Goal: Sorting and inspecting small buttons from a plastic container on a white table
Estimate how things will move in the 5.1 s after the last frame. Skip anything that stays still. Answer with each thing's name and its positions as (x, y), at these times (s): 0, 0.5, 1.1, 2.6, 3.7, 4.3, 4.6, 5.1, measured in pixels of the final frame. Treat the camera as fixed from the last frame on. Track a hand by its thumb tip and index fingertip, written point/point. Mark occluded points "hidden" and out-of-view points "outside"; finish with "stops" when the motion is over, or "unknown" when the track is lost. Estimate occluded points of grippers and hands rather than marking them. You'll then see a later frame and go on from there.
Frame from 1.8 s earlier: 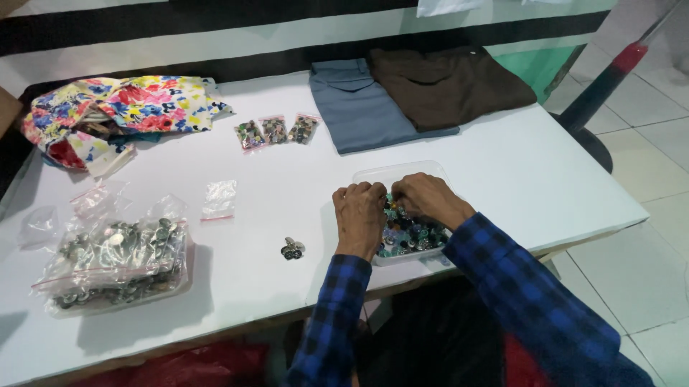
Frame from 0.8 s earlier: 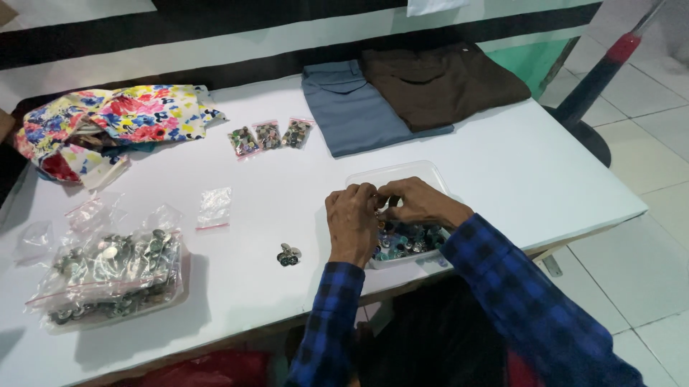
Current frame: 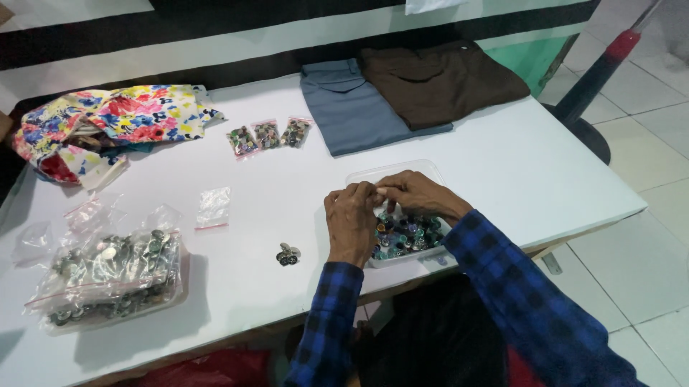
left hand: (372, 197)/(376, 194) (369, 199)/(375, 199) (371, 203)/(376, 202) (375, 214)/(377, 208) (376, 210)/(381, 204) (378, 209)/(383, 204) (377, 206)/(386, 202) (386, 198)/(389, 189)
right hand: (377, 192)/(371, 200) (391, 189)/(378, 188) (413, 186)/(403, 186) (420, 211)/(420, 202) (401, 177)/(388, 182) (400, 205)/(395, 197) (401, 196)/(392, 197) (396, 191)/(387, 185)

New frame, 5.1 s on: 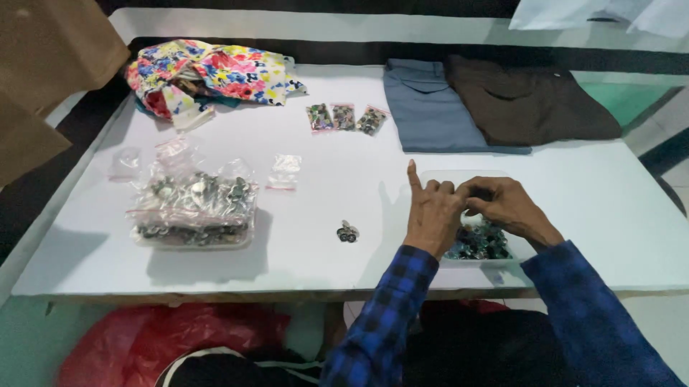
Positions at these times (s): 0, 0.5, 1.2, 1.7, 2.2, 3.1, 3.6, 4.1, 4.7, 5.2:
small clear zip bag with red seal: (284, 172) (284, 172) (284, 172) (284, 172) (287, 167) (310, 201) (360, 212) (361, 226) (372, 241) (354, 273)
left hand: (455, 204)/(461, 195) (343, 240)/(342, 237) (335, 245)/(334, 239) (298, 230)/(307, 221) (308, 239)/(296, 210) (301, 216)/(277, 199) (353, 225)/(298, 206) (350, 238)/(355, 232) (367, 250)/(375, 236) (337, 277)/(335, 282)
right hand: (466, 200)/(458, 192) (370, 249)/(365, 242) (349, 243)/(351, 228) (359, 230)/(355, 219) (276, 196)/(278, 188) (329, 205)/(321, 202) (370, 228)/(369, 231) (371, 246)/(369, 223) (387, 259)/(372, 249) (363, 286)/(355, 272)

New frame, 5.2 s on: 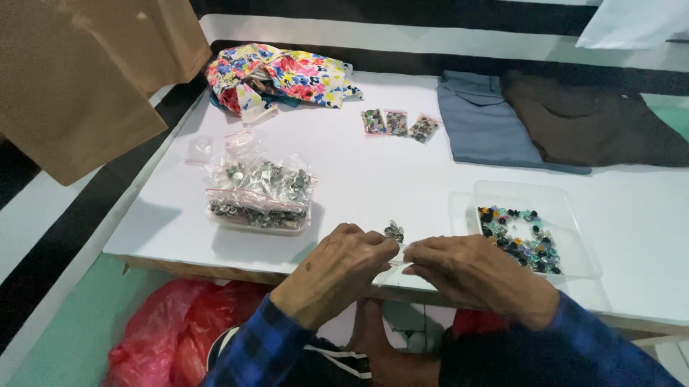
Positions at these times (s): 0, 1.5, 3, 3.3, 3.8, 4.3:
small clear zip bag with red seal: (396, 266) (363, 225) (359, 231) stops
left hand: (384, 264)/(382, 268) (355, 226)/(353, 223) stops
right hand: (408, 275)/(401, 262) (405, 244)/(401, 237) (383, 215)/(373, 205) (409, 241)/(400, 231) (404, 232)/(391, 222) (405, 215)/(401, 208)

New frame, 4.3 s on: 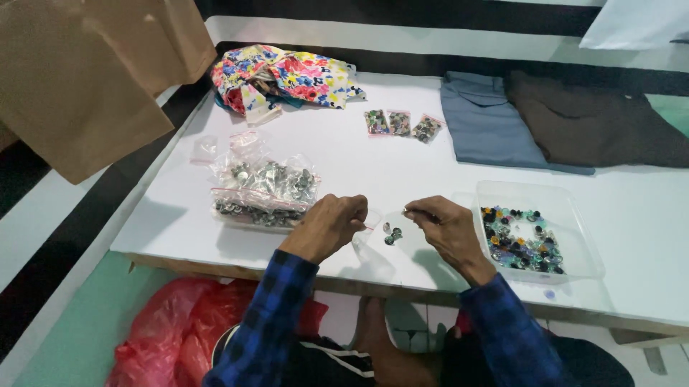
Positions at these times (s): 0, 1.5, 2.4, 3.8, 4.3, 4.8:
small bunch of dark metallic buttons: (392, 233) (392, 233) (346, 238) (361, 237) (370, 240) (362, 229)
left hand: (359, 227)/(358, 225) (359, 228)/(357, 225) (345, 226)/(345, 222) (360, 220)/(356, 214) (365, 225)/(359, 216) (354, 211)/(350, 211)
right hand: (410, 213)/(406, 206) (385, 217)/(379, 208) (389, 235)/(384, 231) (364, 223)/(365, 181) (379, 224)/(372, 177) (368, 232)/(361, 197)

